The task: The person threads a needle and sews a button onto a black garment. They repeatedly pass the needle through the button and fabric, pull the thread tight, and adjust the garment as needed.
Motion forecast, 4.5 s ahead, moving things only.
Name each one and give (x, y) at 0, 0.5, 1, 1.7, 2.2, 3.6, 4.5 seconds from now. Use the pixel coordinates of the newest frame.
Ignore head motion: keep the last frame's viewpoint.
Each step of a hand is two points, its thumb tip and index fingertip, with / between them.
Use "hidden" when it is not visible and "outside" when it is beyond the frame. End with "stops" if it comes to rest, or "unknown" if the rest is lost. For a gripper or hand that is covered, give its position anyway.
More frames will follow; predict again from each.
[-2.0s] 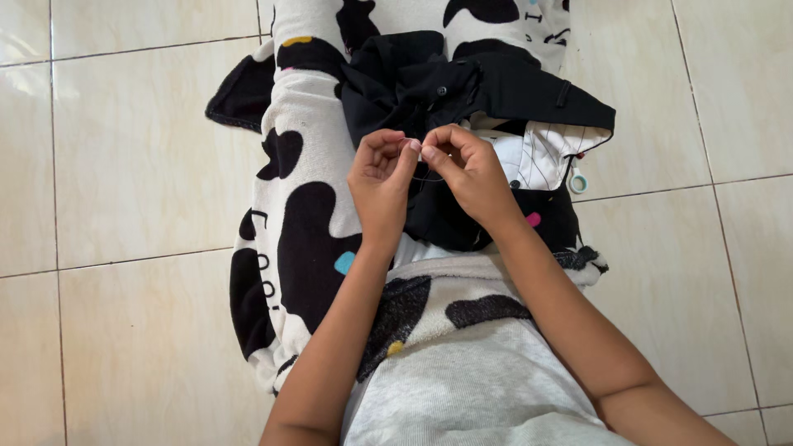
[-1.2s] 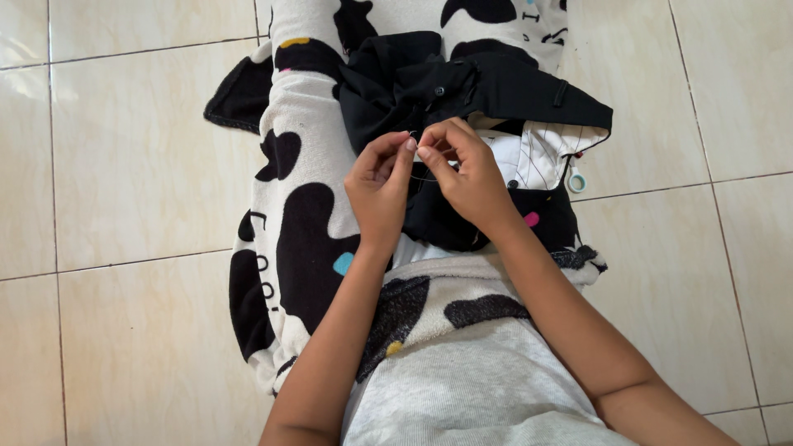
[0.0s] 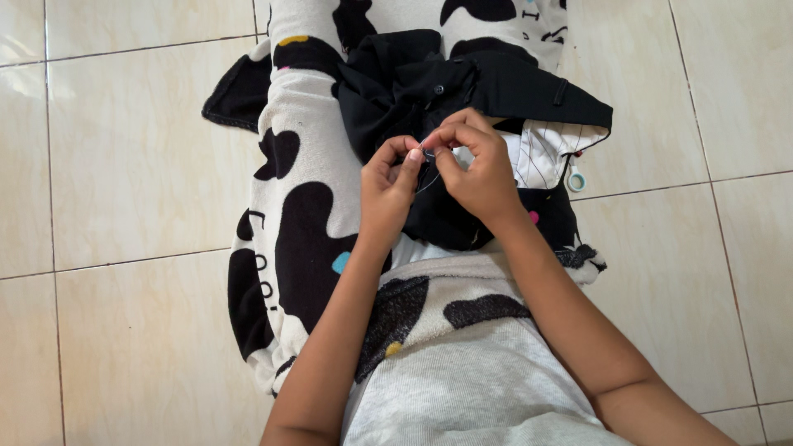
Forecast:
left hand: (418, 151)/(422, 149) (423, 154)/(415, 134) (424, 156)/(425, 152) (413, 148)/(416, 150) (418, 149)/(424, 147) (416, 151)/(424, 153) (418, 148)/(429, 147)

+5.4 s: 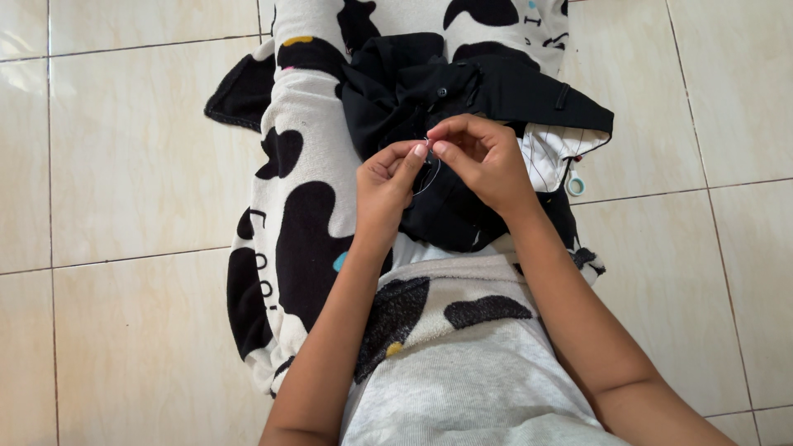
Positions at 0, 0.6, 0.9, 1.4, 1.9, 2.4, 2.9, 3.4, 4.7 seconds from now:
left hand: (419, 149)/(429, 148) (429, 157)/(430, 159) (425, 152)/(427, 154) (415, 147)/(419, 151) (419, 148)/(421, 150) (423, 150)/(427, 152) (423, 149)/(426, 138) (424, 148)/(420, 146) (416, 147)/(415, 138)
right hand: (436, 146)/(431, 136) (436, 161)/(440, 153) (444, 157)/(453, 151) (431, 148)/(434, 143) (436, 140)/(440, 138) (436, 144)/(440, 137) (434, 150)/(437, 140) (442, 140)/(430, 131) (425, 153)/(430, 152)

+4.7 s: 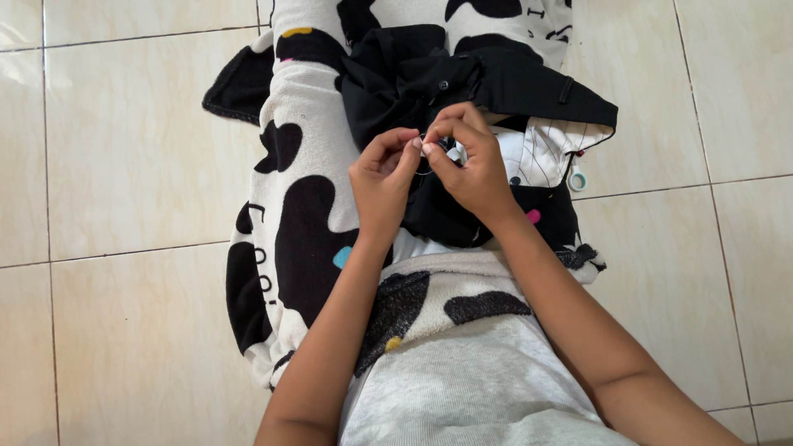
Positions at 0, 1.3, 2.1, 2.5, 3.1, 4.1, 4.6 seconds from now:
left hand: (416, 142)/(416, 133) (413, 143)/(419, 143) (427, 155)/(426, 135) (419, 153)/(420, 154) (417, 150)/(422, 147) stops
right hand: (426, 149)/(431, 147) (430, 151)/(431, 143) (442, 140)/(444, 136) (436, 145)/(439, 141) stops

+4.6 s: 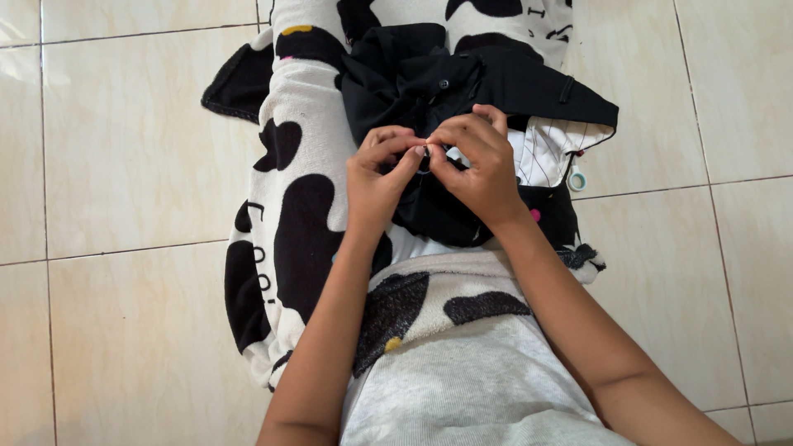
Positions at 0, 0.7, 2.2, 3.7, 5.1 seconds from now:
left hand: (418, 151)/(422, 140) (418, 150)/(418, 153) (415, 163)/(414, 127) (420, 151)/(418, 153) (423, 157)/(420, 164)

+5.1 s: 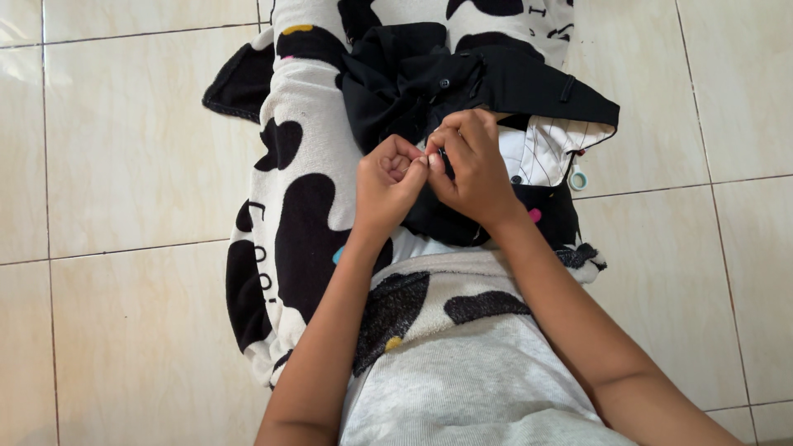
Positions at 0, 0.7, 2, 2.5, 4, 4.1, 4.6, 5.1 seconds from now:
black garment with striped lining: (462, 97) (462, 97) (462, 97) (462, 97) (459, 110) (458, 110) (463, 80) (455, 107)
needle with white thread: (426, 157) (429, 180) (548, 60) (637, 109) (481, 111) (473, 110) hidden hidden
left hand: (425, 157)/(421, 164) (446, 176)/(444, 171) (486, 359)/(501, 352) (507, 136)/(517, 126) (415, 133)/(401, 81) (413, 123)/(401, 85) (298, 49)/(292, 25) (374, 157)/(382, 141)
right hand: (430, 155)/(432, 148) (446, 123)/(436, 138) (546, 72)/(529, 89) (661, 89)/(640, 107) (494, 101)/(485, 100) (481, 105)/(471, 103) (653, 7)/(645, 7) (563, 70)/(564, 65)

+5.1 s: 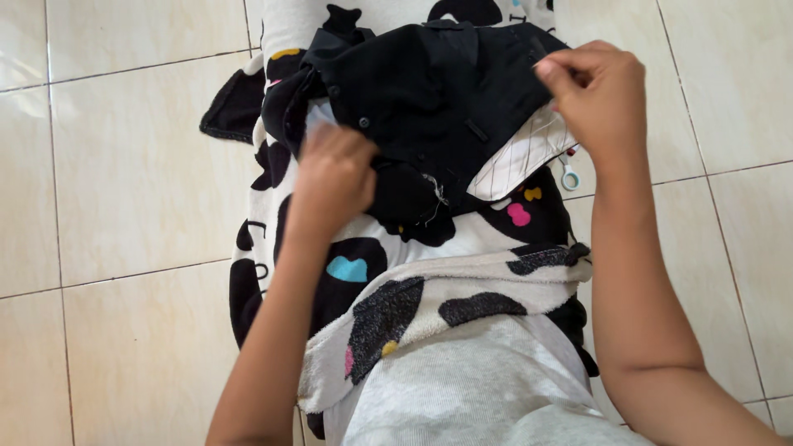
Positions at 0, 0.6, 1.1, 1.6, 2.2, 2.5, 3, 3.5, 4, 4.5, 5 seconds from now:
black garment with striped lining: (434, 111) (437, 91) (436, 95) (436, 93) (435, 94) stops
needle with white thread: hidden (403, 109) (404, 104) (414, 101) (407, 122) (407, 124) (417, 104) (416, 107) (411, 110) (411, 118) (401, 125)
left hand: (363, 165)/(369, 149) (364, 126)/(334, 119) (360, 137)/(326, 121) (372, 148)/(342, 133) (382, 149)/(359, 142) (394, 154)/(363, 136) (404, 159)/(395, 141) (383, 156)/(384, 144) (382, 158)/(381, 153) (331, 146)/(338, 156) (379, 153)/(392, 154)
right hand: (543, 68)/(543, 63) (413, 125)/(407, 124) (405, 122)/(393, 114) (417, 117)/(410, 115) (416, 136)/(412, 134) (417, 138)/(413, 136) (427, 117)/(421, 118) (422, 121)/(415, 124) (417, 122)/(409, 125) (418, 131)/(412, 130) (409, 138)/(404, 136)

